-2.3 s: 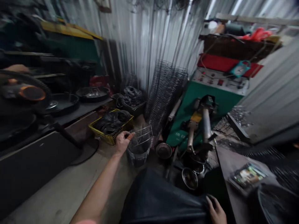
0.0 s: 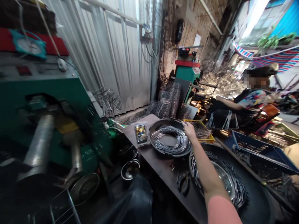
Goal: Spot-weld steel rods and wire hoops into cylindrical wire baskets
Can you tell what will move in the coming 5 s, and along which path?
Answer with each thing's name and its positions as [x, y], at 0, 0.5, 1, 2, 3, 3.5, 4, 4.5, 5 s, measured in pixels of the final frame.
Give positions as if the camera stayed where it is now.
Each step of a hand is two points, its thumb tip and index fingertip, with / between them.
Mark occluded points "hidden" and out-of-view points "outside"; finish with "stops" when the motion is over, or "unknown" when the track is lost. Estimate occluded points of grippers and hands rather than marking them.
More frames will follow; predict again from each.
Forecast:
round wire basket: hidden outside outside [45, 219] [44, 216] [44, 210] [47, 205] outside outside
curved wire hoops: [178, 129] [154, 150] [98, 177] [88, 175] [88, 178] [85, 175] [86, 172] [92, 185] outside
right hand: [183, 122]/[181, 124] [151, 134]/[151, 136] [110, 166]/[112, 165] [94, 164]/[95, 164] [91, 171]/[90, 171] [86, 169]/[87, 170] [85, 165]/[87, 166] outside [47, 201]/[38, 223]

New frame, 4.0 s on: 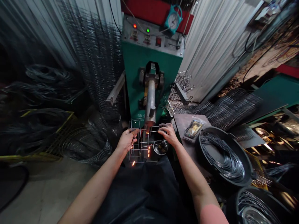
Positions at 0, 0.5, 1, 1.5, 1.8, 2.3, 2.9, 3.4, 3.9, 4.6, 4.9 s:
round wire basket: [139, 141] [141, 165] [137, 191] [131, 170] [133, 157] [135, 148] [138, 147] [138, 147] [141, 145] [140, 143] [141, 141]
curved wire hoops: [156, 136] [166, 150] [159, 186] [157, 165] [152, 152] [153, 141] [153, 140] [154, 139] [157, 137] [156, 136] [156, 133]
left hand: [140, 129]/[137, 129] [132, 150]/[136, 147] [125, 213]/[129, 202] [125, 170]/[125, 162] [130, 158]/[127, 151] [133, 143]/[131, 143] [136, 141]/[135, 142] [137, 137]/[136, 138] [139, 138]/[137, 139] [138, 136]/[136, 137] [137, 133]/[136, 135]
right hand: [158, 130]/[158, 131] [148, 179]/[143, 178] [160, 145]/[152, 154] [161, 170]/[159, 166] [157, 150]/[158, 152] [156, 137]/[155, 138] [155, 136]/[154, 136] [155, 133]/[155, 133] [160, 138]/[162, 139] [155, 134]/[158, 136] [155, 132]/[157, 133]

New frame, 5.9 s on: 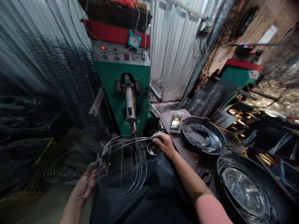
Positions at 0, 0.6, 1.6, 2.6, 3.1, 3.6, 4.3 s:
round wire basket: [119, 169] [132, 192] [140, 212] [137, 209] [140, 199] [140, 196] [138, 194]
curved wire hoops: [138, 142] [133, 126] [134, 140] [134, 140] [134, 132] stops
left hand: [94, 164]/[100, 162] [120, 136]/[120, 128] [127, 142]/[128, 143] [126, 144]/[129, 142] [127, 136]/[131, 135] stops
right hand: [153, 139]/[151, 139] [144, 128]/[140, 125] [141, 137]/[140, 140] [140, 140]/[138, 139] [141, 133]/[139, 133] stops

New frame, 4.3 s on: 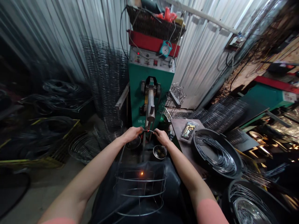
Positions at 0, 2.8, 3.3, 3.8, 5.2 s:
round wire basket: [141, 192] hidden hidden [129, 179] [132, 164]
curved wire hoops: [147, 131] hidden hidden [149, 152] [151, 144]
short steel rod: hidden hidden [254, 209] [193, 164] [157, 141]
right hand: [153, 133]/[154, 134] outside [253, 204]/[250, 206] [192, 164]/[190, 166] [155, 141]/[155, 146]

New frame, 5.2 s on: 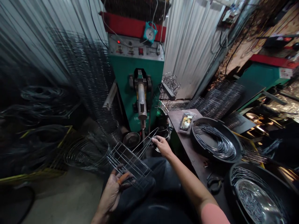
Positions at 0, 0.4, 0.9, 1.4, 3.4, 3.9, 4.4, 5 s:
round wire basket: [129, 166] [130, 163] [130, 156] [127, 154] [126, 172] [131, 168] [127, 167] [128, 171]
curved wire hoops: [147, 142] [144, 138] [144, 134] [143, 133] [159, 152] [155, 144] [147, 143] [147, 144]
short steel rod: [153, 139] [149, 135] [145, 130] hidden hidden hidden hidden hidden
short steel rod: hidden hidden hidden hidden hidden hidden [230, 172] [154, 140]
left hand: [130, 173]/[122, 164] [128, 168]/[123, 163] [129, 161]/[123, 157] [131, 159]/[122, 156] [126, 183]/[120, 173] [130, 178]/[124, 170] [126, 179]/[121, 169] [122, 177]/[118, 172]
right hand: [151, 138]/[152, 143] [148, 135]/[149, 139] [146, 130]/[147, 133] [147, 141]/[147, 143] [250, 204]/[248, 204] [253, 210]/[250, 210] [229, 173]/[227, 176] [154, 140]/[153, 145]

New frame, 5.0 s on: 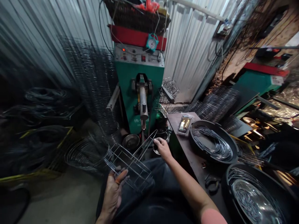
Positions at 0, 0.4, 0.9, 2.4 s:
round wire basket: [129, 168] [129, 165] [127, 160] [126, 151]
curved wire hoops: [147, 143] [146, 141] [145, 139] [141, 132]
short steel rod: [154, 139] [150, 138] [147, 136] hidden
left hand: [124, 172]/[120, 169] [125, 168]/[121, 166] [123, 164]/[121, 161] [124, 150]/[122, 151]
right hand: [154, 139]/[153, 144] [150, 138]/[150, 143] [148, 136]/[148, 140] [142, 150]/[140, 152]

